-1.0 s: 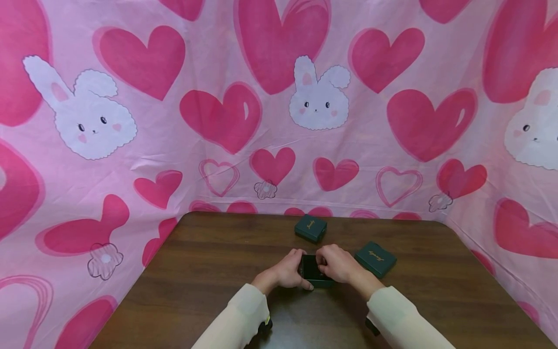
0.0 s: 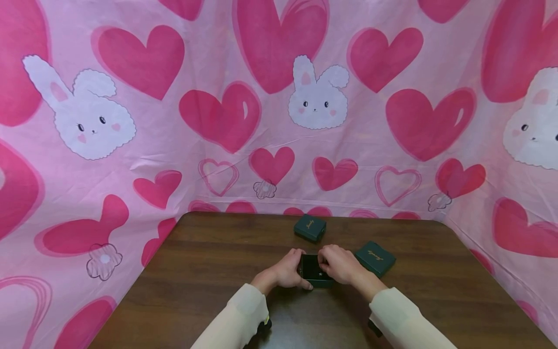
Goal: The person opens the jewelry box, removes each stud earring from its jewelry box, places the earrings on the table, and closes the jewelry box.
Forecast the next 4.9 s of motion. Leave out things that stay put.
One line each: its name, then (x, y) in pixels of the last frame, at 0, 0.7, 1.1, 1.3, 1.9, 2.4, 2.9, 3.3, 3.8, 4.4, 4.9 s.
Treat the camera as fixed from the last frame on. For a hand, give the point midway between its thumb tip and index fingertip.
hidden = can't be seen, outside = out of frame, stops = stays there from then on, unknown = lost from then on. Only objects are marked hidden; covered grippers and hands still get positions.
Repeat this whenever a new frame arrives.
silver stud earring: (319, 265) (320, 265) (321, 265) (322, 265) (324, 265) (328, 265) (330, 266) (330, 267) (332, 269) (332, 272) (332, 274)
right hand: (321, 270) (322, 270) (323, 270) (324, 270) (327, 268) (330, 269) (332, 271) (333, 271) (335, 273) (335, 275) (333, 279)

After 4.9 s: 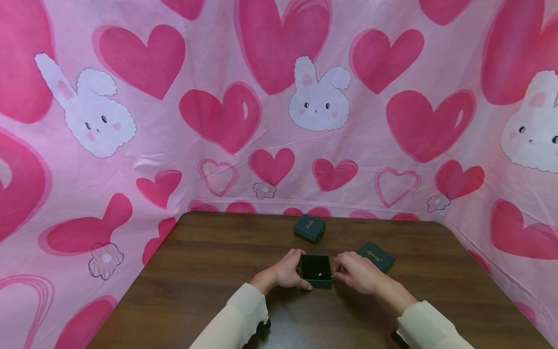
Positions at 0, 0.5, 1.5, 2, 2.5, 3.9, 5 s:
silver stud earring: (333, 275) (333, 279) (333, 283) (332, 286) (330, 294) (329, 309) (330, 309)
right hand: (334, 280) (334, 283) (335, 287) (334, 291) (332, 299) (330, 315) (329, 298)

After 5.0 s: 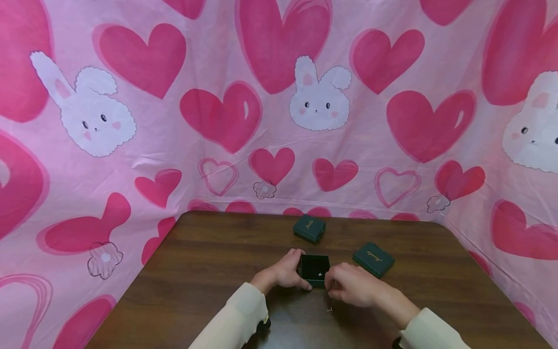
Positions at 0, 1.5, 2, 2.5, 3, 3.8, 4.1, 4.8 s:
right hand: (330, 298) (326, 277) (323, 276) stops

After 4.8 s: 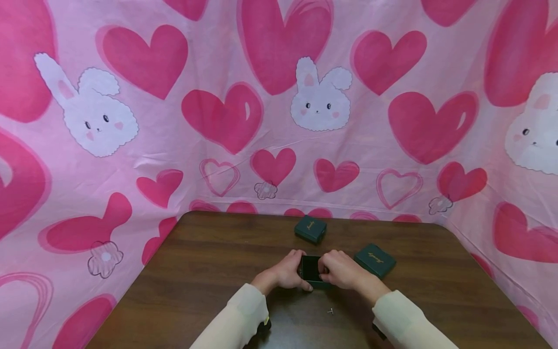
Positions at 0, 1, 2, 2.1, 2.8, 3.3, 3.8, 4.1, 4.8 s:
right hand: (321, 281) (322, 280) (323, 279) (324, 279) (326, 277) (329, 276) (333, 278) (333, 279) (334, 283)

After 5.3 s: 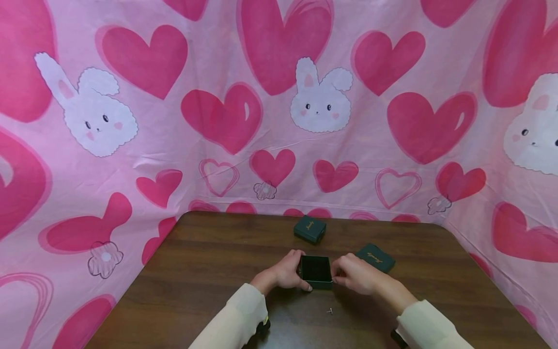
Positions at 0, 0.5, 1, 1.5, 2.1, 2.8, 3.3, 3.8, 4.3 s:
silver stud earring: (332, 281) (333, 282) (331, 288) (324, 304) (323, 312) (325, 316) stops
right hand: (334, 285) (335, 285) (332, 291) (326, 308) (322, 313) (324, 305) (328, 295) (331, 288) (333, 285)

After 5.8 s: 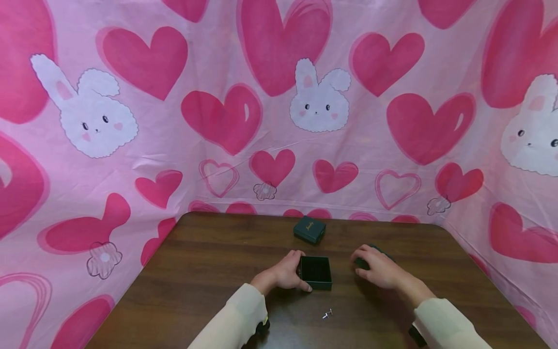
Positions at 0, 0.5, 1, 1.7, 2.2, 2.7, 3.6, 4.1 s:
dark green jewelry box lid with gold lettering: (374, 258) (374, 258) (374, 258) (373, 259) (373, 260) (372, 259) (366, 258) (361, 258)
right hand: (354, 269) (362, 269) (371, 268) (374, 265) (376, 262) (375, 263) (365, 264) (359, 263)

